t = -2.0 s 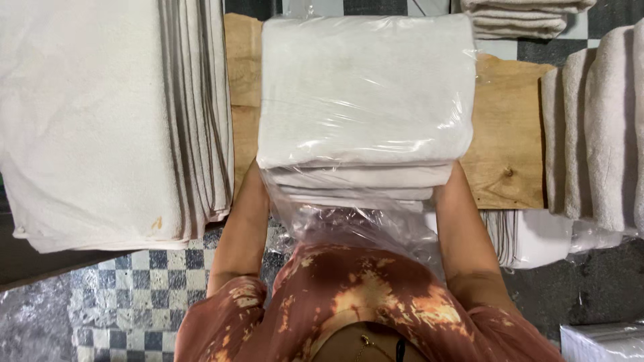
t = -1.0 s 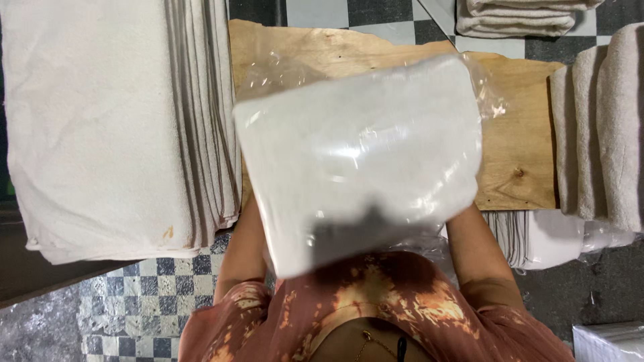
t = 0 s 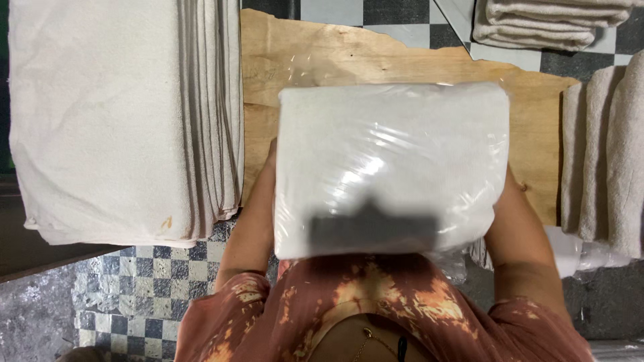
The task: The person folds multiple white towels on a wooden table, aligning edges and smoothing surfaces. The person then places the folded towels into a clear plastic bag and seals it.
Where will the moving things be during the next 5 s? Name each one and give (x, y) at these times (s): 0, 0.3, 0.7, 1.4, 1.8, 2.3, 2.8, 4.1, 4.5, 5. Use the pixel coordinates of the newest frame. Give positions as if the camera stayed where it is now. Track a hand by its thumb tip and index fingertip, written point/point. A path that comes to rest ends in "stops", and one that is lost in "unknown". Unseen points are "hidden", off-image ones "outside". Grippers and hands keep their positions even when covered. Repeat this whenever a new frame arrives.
stack of folded white towels: (390, 169) (388, 159) (371, 169) (380, 148) (387, 164) (375, 154) (380, 160) (374, 163) (378, 153) (366, 166)
clear plastic bag: (390, 169) (388, 165) (371, 169) (383, 156) (383, 164) (375, 160) (378, 165) (375, 171) (376, 166) (370, 166)
left hand: (305, 111)/(323, 109) (304, 119)/(329, 116) (280, 142)/(315, 138) (251, 140)/(282, 131) (317, 202)/(271, 125) (317, 208)/(287, 129) (346, 212)/(350, 166) (300, 190)/(312, 183) (260, 180)/(253, 164) (294, 246)/(281, 233)
right hand: (460, 103)/(438, 104) (452, 129)/(431, 130) (433, 161)/(415, 159) (456, 124)/(435, 122) (448, 126)/(429, 125) (475, 97)/(460, 95) (436, 88)/(417, 86) (443, 157)/(426, 152) (473, 180)/(457, 178) (437, 226)/(441, 212)

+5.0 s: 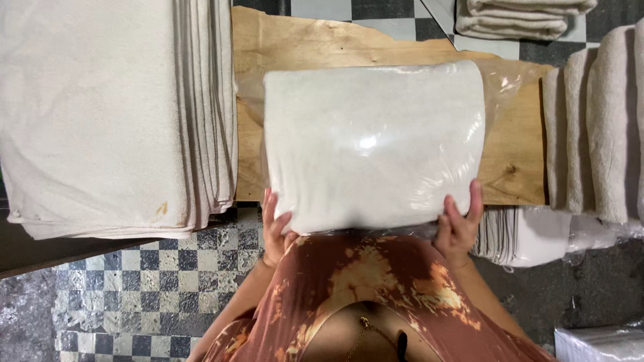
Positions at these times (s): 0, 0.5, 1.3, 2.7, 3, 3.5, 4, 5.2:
stack of folded white towels: (372, 149) (371, 115) (376, 75) (421, 55) (428, 52) (443, 57) (401, 81) (437, 104)
clear plastic bag: (376, 149) (373, 125) (376, 106) (425, 105) (432, 102) (451, 109) (419, 117) (467, 121)
left hand: (301, 228)/(290, 213) (302, 186)/(293, 195) (316, 105)/(301, 80) (476, 233)/(507, 225) (471, 256)/(516, 226) (399, 195)/(451, 125) (337, 16)/(345, 16) (391, 35)/(371, 18)
right hand: (442, 209)/(445, 194) (395, 209)/(424, 185) (386, 146)/(379, 150) (420, 79)/(422, 70) (418, 77)/(424, 60) (447, 86)/(452, 71) (461, 112)/(473, 98) (519, 43)/(511, 48)

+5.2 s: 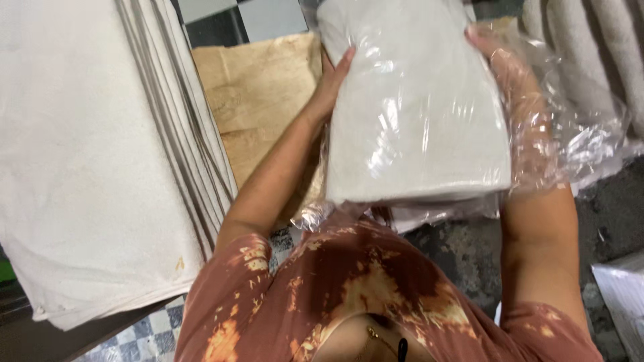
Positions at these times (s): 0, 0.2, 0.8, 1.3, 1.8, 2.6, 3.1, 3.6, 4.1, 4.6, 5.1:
stack of folded white towels: (415, 106) (404, 105) (396, 105) (407, 126) (433, 131) (430, 134) (407, 148) (366, 128) (348, 123) (337, 130) (335, 120)
clear plastic bag: (448, 116) (439, 115) (434, 114) (441, 128) (448, 138) (451, 137) (423, 156) (398, 138) (377, 135) (372, 140) (375, 131)
left hand: (352, 55)/(331, 40) (346, 62)/(318, 44) (340, 59)/(326, 44) (328, 91)/(320, 82) (283, 106)/(308, 98) (337, 132)/(341, 127) (312, 109)/(300, 92) (439, 197)/(446, 125) (266, 92)/(266, 76) (308, 115)/(330, 114) (258, 89)/(286, 81)
right hand: (478, 32)/(473, 35) (480, 51)/(465, 53) (479, 72)/(457, 59) (447, 85)/(458, 79) (509, 102)/(494, 99) (497, 118)/(494, 108) (478, 154)/(483, 137) (415, 159)/(419, 143) (380, 175)/(377, 158) (362, 195)/(356, 182) (381, 166)/(381, 152)

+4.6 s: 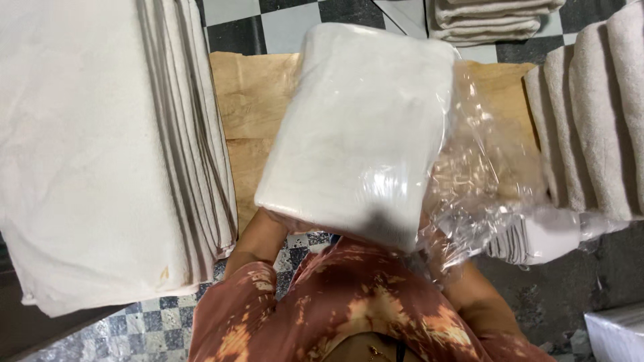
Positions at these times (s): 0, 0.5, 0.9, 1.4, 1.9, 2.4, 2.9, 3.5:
stack of folded white towels: (360, 136) (359, 125) (362, 123) (359, 126) (344, 110) (357, 87) (350, 68) (344, 75)
clear plastic bag: (394, 149) (398, 139) (401, 130) (402, 137) (382, 126) (380, 112) (366, 108) (376, 109)
left hand: (336, 118)/(355, 119) (290, 88)/(314, 84) (292, 70)/(323, 72) (387, 107)/(370, 70) (435, 213)/(401, 162) (422, 194)/(430, 184) (393, 222)/(402, 196) (366, 200)/(370, 197)
right hand: (379, 203)/(372, 190) (400, 175)/(400, 162) (377, 196)/(372, 182) (371, 180)/(368, 167) (378, 177)/(378, 164) (366, 166)/(368, 156) (346, 133)/(353, 128) (338, 143)/(331, 148)

